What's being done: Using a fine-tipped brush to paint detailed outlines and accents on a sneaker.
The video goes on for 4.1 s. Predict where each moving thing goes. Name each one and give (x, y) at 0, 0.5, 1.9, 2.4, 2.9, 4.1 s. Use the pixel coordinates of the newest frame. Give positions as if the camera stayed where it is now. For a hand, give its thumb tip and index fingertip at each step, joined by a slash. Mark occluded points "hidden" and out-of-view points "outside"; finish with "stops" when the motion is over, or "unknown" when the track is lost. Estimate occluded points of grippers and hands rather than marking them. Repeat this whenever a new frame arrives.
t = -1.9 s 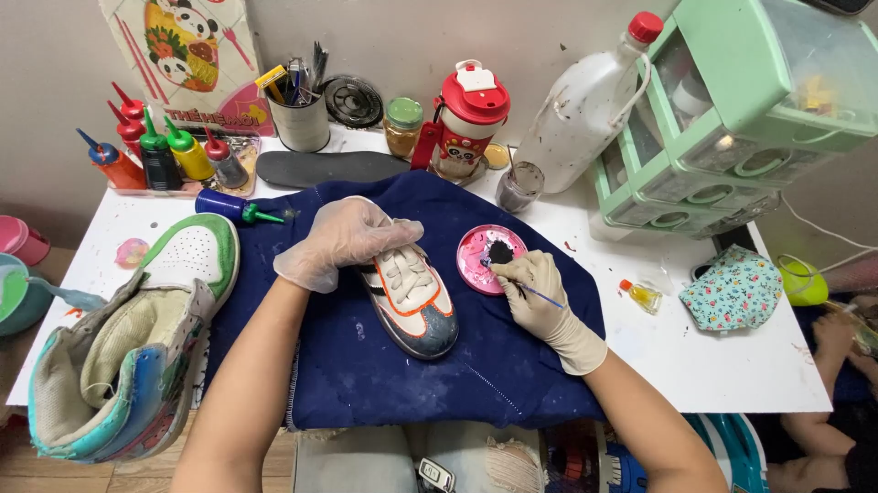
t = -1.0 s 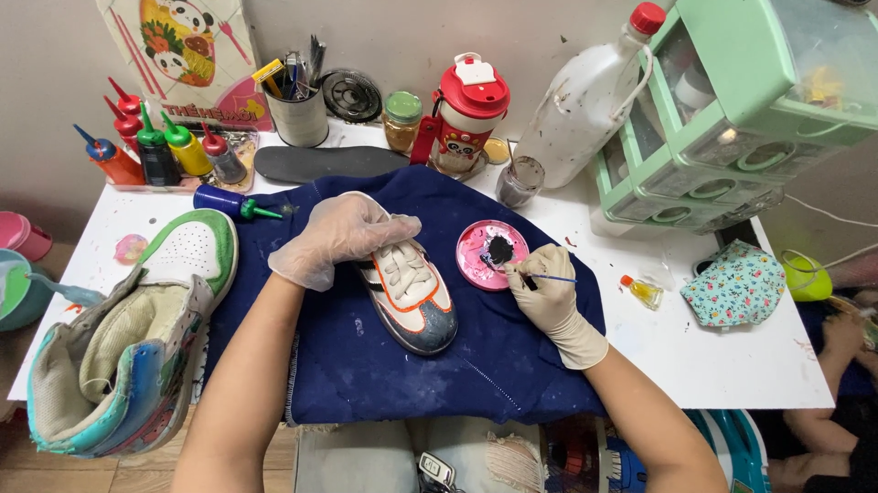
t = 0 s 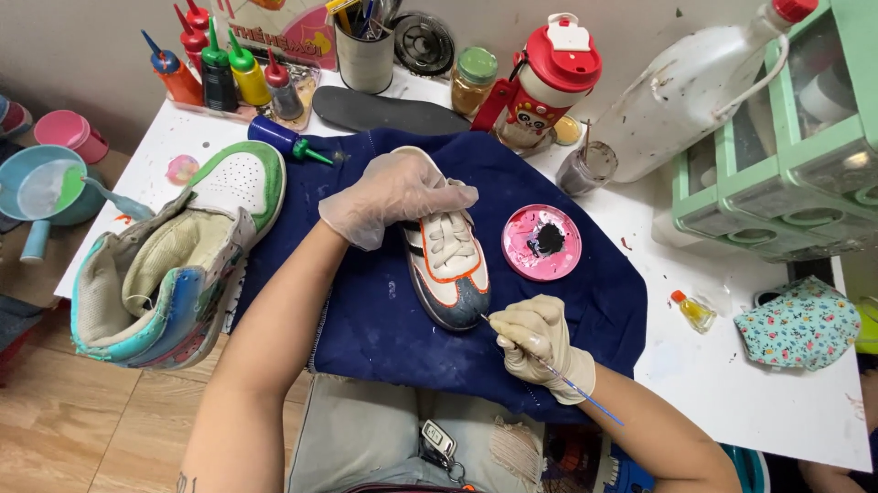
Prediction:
thin blue paintbrush: (551, 368) (542, 372) (541, 379) (543, 374) (546, 370) (552, 345)
right hand: (495, 343)/(497, 331) (490, 343)/(484, 328) (489, 344)/(483, 334) (494, 339)/(487, 332) (496, 336)/(491, 328) (498, 320)/(484, 315)

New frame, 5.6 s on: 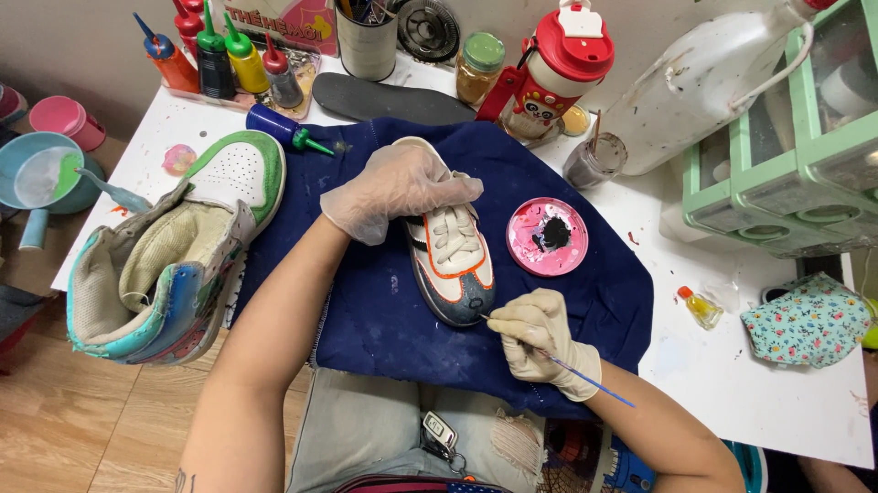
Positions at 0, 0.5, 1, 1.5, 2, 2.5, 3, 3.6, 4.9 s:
thin blue paintbrush: (557, 360) (641, 263) (608, 248) (603, 245) (566, 367) (550, 355) (551, 356) (548, 354) (561, 353)
right hand: (500, 328)/(490, 327) (599, 230)/(594, 246) (571, 226)/(576, 239) (571, 226)/(576, 237) (508, 329)/(506, 319) (494, 320)/(493, 312) (496, 321)/(494, 312) (493, 318)/(490, 311) (506, 314)/(505, 311)

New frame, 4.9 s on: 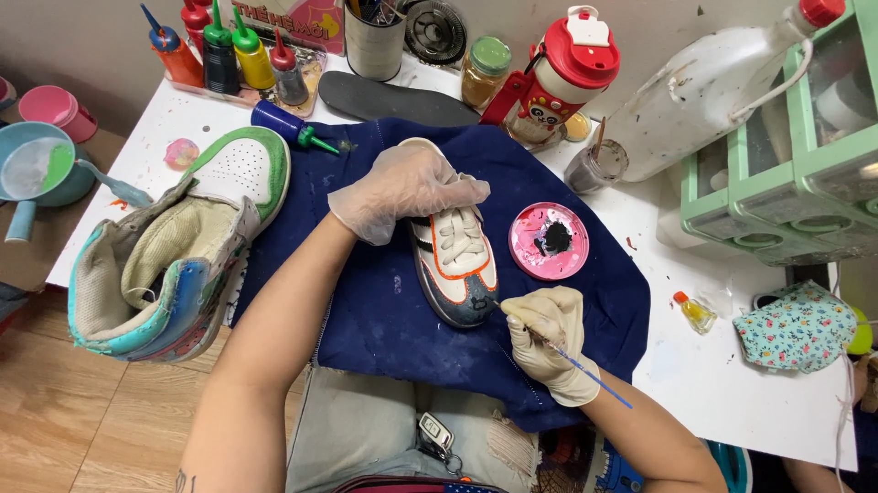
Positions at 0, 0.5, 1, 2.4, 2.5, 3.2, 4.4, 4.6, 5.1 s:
thin blue paintbrush: (562, 355) (558, 357) (554, 355) (613, 279) (628, 322) (564, 354) (564, 361) (559, 358) (557, 358)
right hand: (508, 316)/(508, 312) (504, 318)/(502, 313) (502, 317)/(499, 312) (582, 254)/(576, 267) (571, 280)/(560, 292) (508, 321)/(506, 309) (507, 332)/(500, 321) stops

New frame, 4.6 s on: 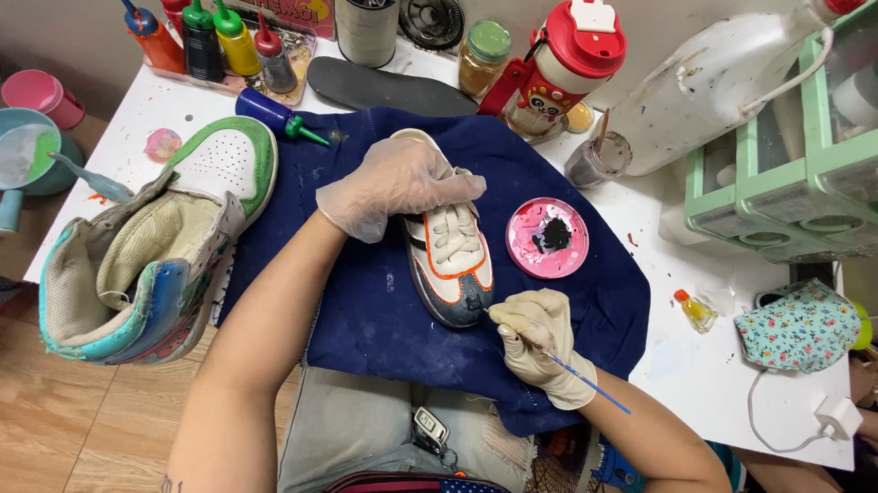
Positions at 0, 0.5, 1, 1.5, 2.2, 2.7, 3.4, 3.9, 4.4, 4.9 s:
thin blue paintbrush: (556, 359) (553, 359) (564, 358) (558, 356) (562, 362) (574, 362) (597, 254) (591, 330) (561, 350) (572, 356)
right hand: (498, 332)/(492, 319) (497, 330)/(489, 320) (506, 328)/(497, 315) (502, 325)/(494, 315) (503, 334)/(495, 320) (513, 327)/(505, 318) (556, 235)/(558, 243) (531, 295)/(522, 296) (505, 322)/(496, 303) (516, 321)/(509, 307)

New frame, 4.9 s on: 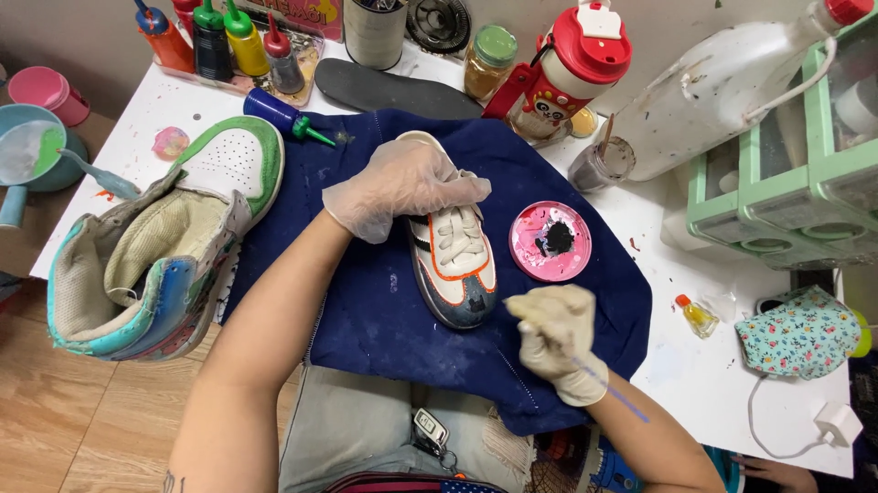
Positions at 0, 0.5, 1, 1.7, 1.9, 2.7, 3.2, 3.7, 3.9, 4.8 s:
thin blue paintbrush: (575, 360) (621, 248) (630, 287) (548, 387) (548, 383) (557, 381) (550, 378) (543, 381) (544, 383) (533, 383)
right hand: (519, 324)/(513, 310) (586, 226)/(583, 241) (600, 253)/(584, 265) (496, 351)/(493, 335) (495, 346)/(493, 333) (502, 341)/(497, 332) (495, 339)/(493, 332) (489, 340)/(488, 335) (495, 346)/(493, 334) (488, 344)/(485, 333)

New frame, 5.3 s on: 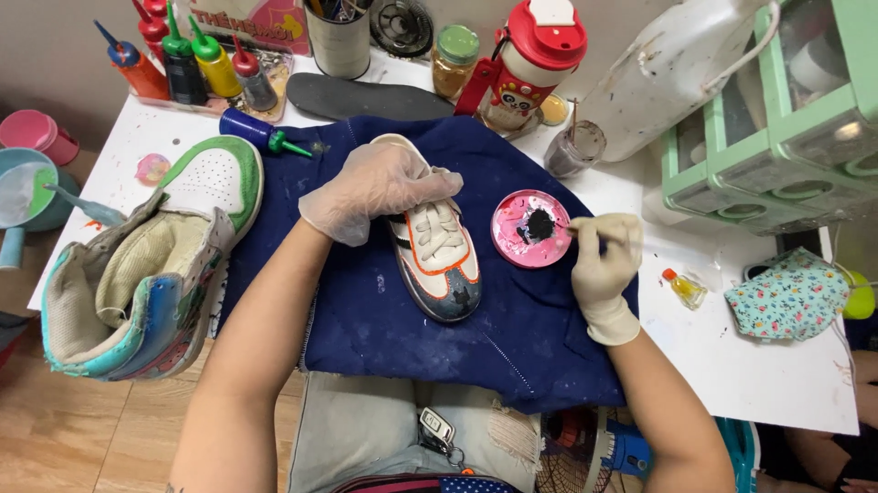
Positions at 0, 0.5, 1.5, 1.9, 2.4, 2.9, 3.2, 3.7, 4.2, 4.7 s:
thin blue paintbrush: (613, 237) (618, 260) (544, 350) (544, 349) (553, 365) (536, 370) (526, 370) (540, 382) (512, 394) (517, 395)
left hand: (466, 184)/(440, 198) (457, 184)/(437, 197) (449, 195)/(434, 200) (447, 197)/(432, 202) (449, 197)/(433, 202) (455, 196)/(433, 202) stops
right hand: (576, 218)/(570, 233) (579, 226)/(572, 240) (487, 327)/(480, 320) (488, 322)/(481, 316) (491, 334)/(483, 328) (478, 342)/(470, 330) (473, 343)/(467, 331) (485, 345)/(482, 338) (469, 350)/(467, 344) (476, 363)/(473, 347)

